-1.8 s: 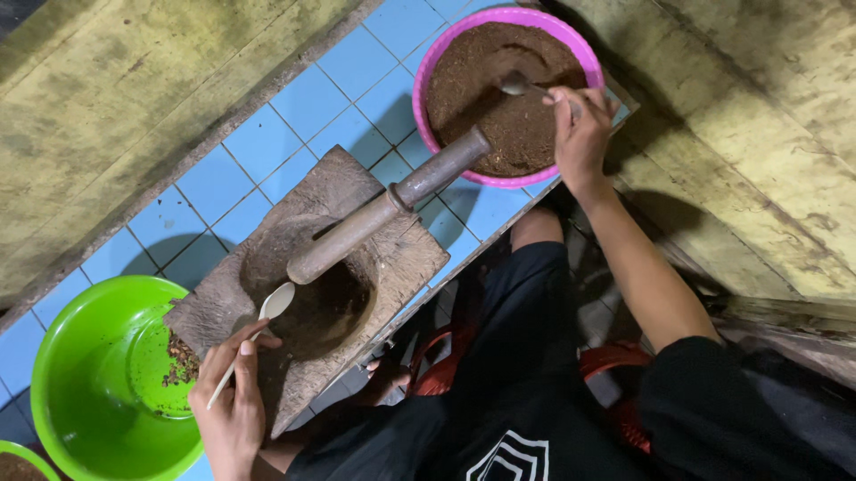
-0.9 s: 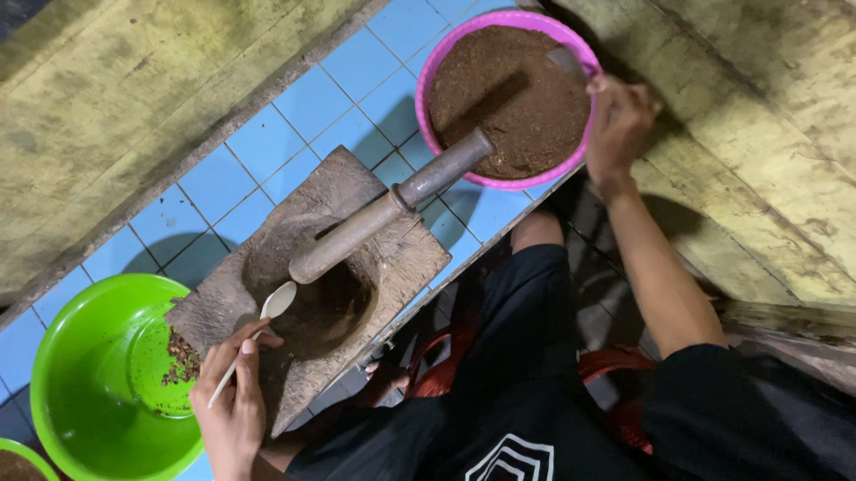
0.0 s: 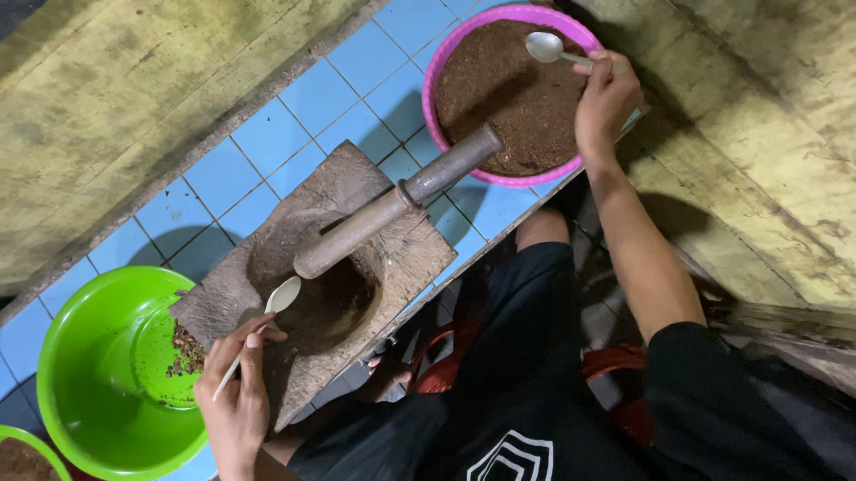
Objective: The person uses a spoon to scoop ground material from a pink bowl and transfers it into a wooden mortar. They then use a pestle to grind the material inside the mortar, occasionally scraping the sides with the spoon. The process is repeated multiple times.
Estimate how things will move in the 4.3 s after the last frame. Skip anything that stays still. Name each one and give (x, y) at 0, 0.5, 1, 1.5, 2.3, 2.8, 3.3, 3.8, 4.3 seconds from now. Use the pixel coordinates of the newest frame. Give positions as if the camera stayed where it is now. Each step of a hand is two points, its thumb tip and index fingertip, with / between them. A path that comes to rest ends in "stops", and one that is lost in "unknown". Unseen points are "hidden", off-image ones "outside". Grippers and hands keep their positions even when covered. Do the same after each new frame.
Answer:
long metal spoon: (572, 57) (589, 100) (600, 119) (585, 141) (598, 110) (580, 96) (586, 65) (557, 58) (556, 90)
right hand: (607, 56)/(587, 57) (626, 99)/(600, 101) (639, 119)/(621, 117) (610, 139)/(596, 145) (635, 108)/(614, 110) (600, 92)/(581, 93) (612, 61)/(594, 65) (580, 56)/(567, 52) (565, 101)/(564, 88)

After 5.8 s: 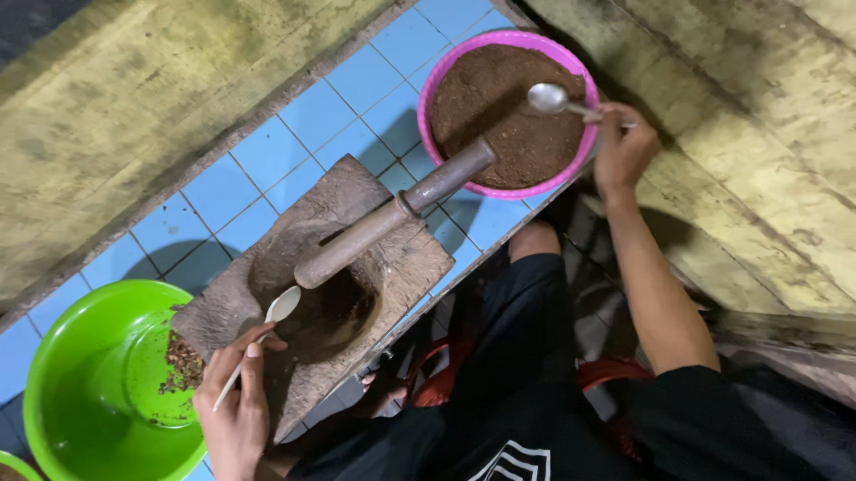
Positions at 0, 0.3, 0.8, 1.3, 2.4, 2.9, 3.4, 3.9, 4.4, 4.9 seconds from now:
long metal spoon: (579, 108) (589, 89) (593, 119) (570, 146) (598, 136) (554, 122) (539, 137) (589, 118) (544, 89) (582, 102)
left hand: (252, 343)/(279, 344) (254, 341)/(283, 345) (254, 343)/(282, 343) (255, 343)/(285, 346) (255, 345)/(278, 335) (251, 345)/(278, 339) (252, 345)/(279, 343) (246, 346)/(269, 331) (245, 350)/(275, 350) (242, 348)/(265, 332)
right hand: (612, 109)/(598, 106) (583, 99)/(585, 88) (597, 121)/(593, 116) (573, 162)/(571, 150) (628, 141)/(615, 137) (584, 120)/(567, 121) (570, 133)/(554, 133) (615, 125)/(605, 117) (569, 85)/(554, 85) (607, 95)/(598, 94)

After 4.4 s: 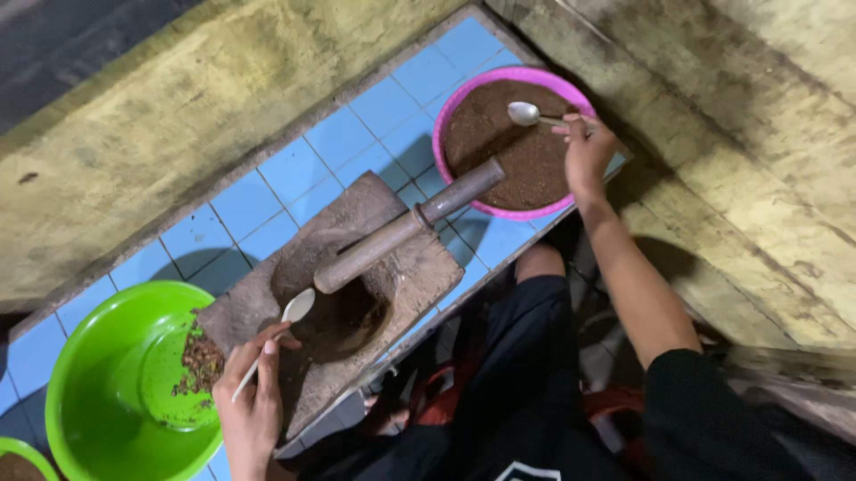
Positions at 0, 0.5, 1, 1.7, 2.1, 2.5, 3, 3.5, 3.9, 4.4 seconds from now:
long metal spoon: (551, 120) (586, 133) (578, 165) (543, 202) stops
small pale spoon: (276, 338) (273, 338) (260, 342) (249, 366) (250, 360) (254, 362) (250, 366) (247, 373) (253, 369) (243, 371)
long pestle: (409, 226) (409, 226) (409, 226) (426, 234) (384, 284) (383, 300) (380, 314) (379, 322) (365, 311) (367, 326)
left hand: (270, 342)/(296, 346) (267, 341)/(288, 328) (258, 344)/(276, 336) (236, 368)/(266, 353) (242, 360)/(269, 352) (245, 361)/(271, 352) (244, 363)/(270, 352) (243, 368)/(270, 360) (253, 364)/(272, 354) (241, 364)/(266, 353)
right hand: (575, 118)/(561, 117) (609, 127)/(601, 126) (617, 172)/(618, 182) (467, 183)/(473, 209) (381, 266)/(405, 283) (367, 298)/(389, 307) (366, 321)/(400, 332) (364, 330)/(395, 344) (334, 318)/(368, 331) (359, 332)/(393, 346)

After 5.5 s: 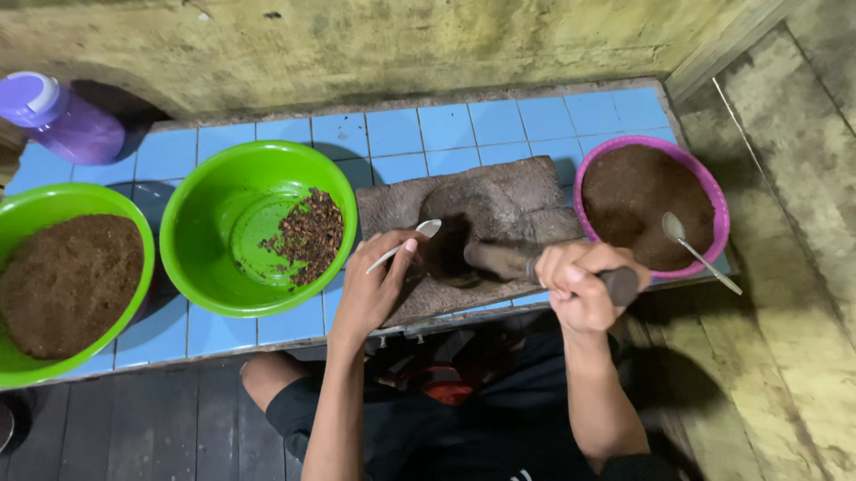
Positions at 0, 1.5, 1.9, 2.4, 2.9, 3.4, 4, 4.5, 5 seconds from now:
long pestle: (542, 269) (523, 260) (531, 267) (516, 267) (529, 257) (527, 259) (522, 265) (541, 270) (531, 268)
right hand: (561, 270)/(572, 296) (545, 267)/(549, 285) (555, 266)/(564, 286) (523, 260)/(536, 283) (547, 247)/(553, 267) (532, 256)/(544, 277) (521, 258)/(534, 284) (567, 275)/(577, 300) (548, 271)/(557, 293)

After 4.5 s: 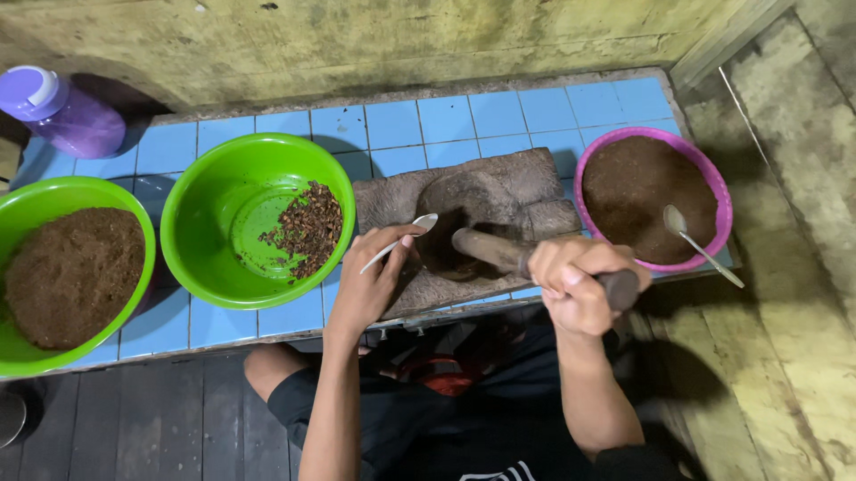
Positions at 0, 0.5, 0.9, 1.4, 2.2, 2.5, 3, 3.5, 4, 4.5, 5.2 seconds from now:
long pestle: (534, 263) (524, 262) (501, 258) (519, 258) (522, 263) (541, 270) (528, 264) (523, 263) (516, 257) (507, 247) (511, 256)
right hand: (558, 269)/(569, 293) (540, 264)/(550, 287) (495, 248)/(510, 278) (521, 252)/(533, 272) (530, 256)/(545, 284) (565, 282)/(573, 305) (541, 256)/(558, 282) (531, 257)/(546, 283) (520, 247)/(530, 272) (514, 237)/(527, 265) (500, 246)/(518, 275)

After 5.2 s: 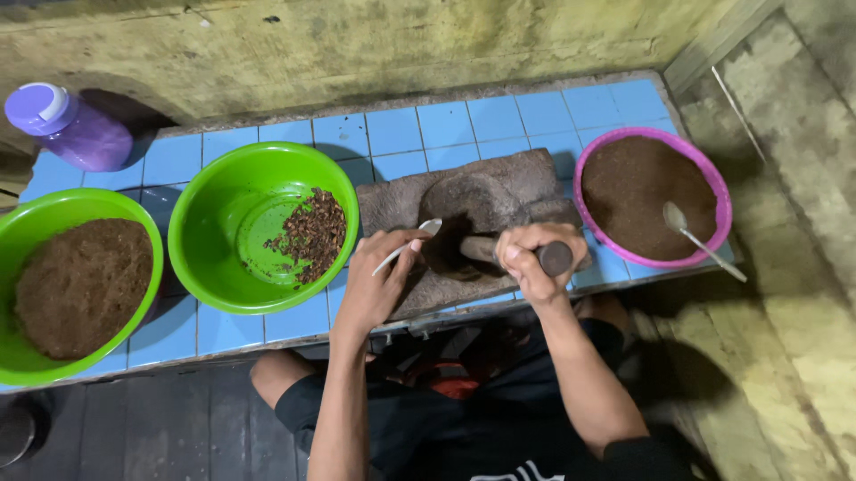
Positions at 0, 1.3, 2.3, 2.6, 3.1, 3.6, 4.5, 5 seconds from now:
long pestle: (512, 253) (533, 257) (526, 251) (531, 244) (517, 249) (549, 260) (559, 263) (529, 255)
left hand: (417, 242)/(432, 238) (410, 240)/(430, 238) (408, 242)/(427, 223) (409, 242)/(428, 224) (408, 240)/(421, 221) (413, 242)/(425, 223) (414, 241)/(430, 224) (412, 240)/(431, 231)
right hand: (502, 243)/(520, 271) (552, 247)/(560, 272) (530, 237)/(539, 263) (535, 232)/(546, 258) (528, 249)/(539, 274) (578, 260)/(581, 285) (572, 264)/(584, 291) (536, 253)/(550, 279)

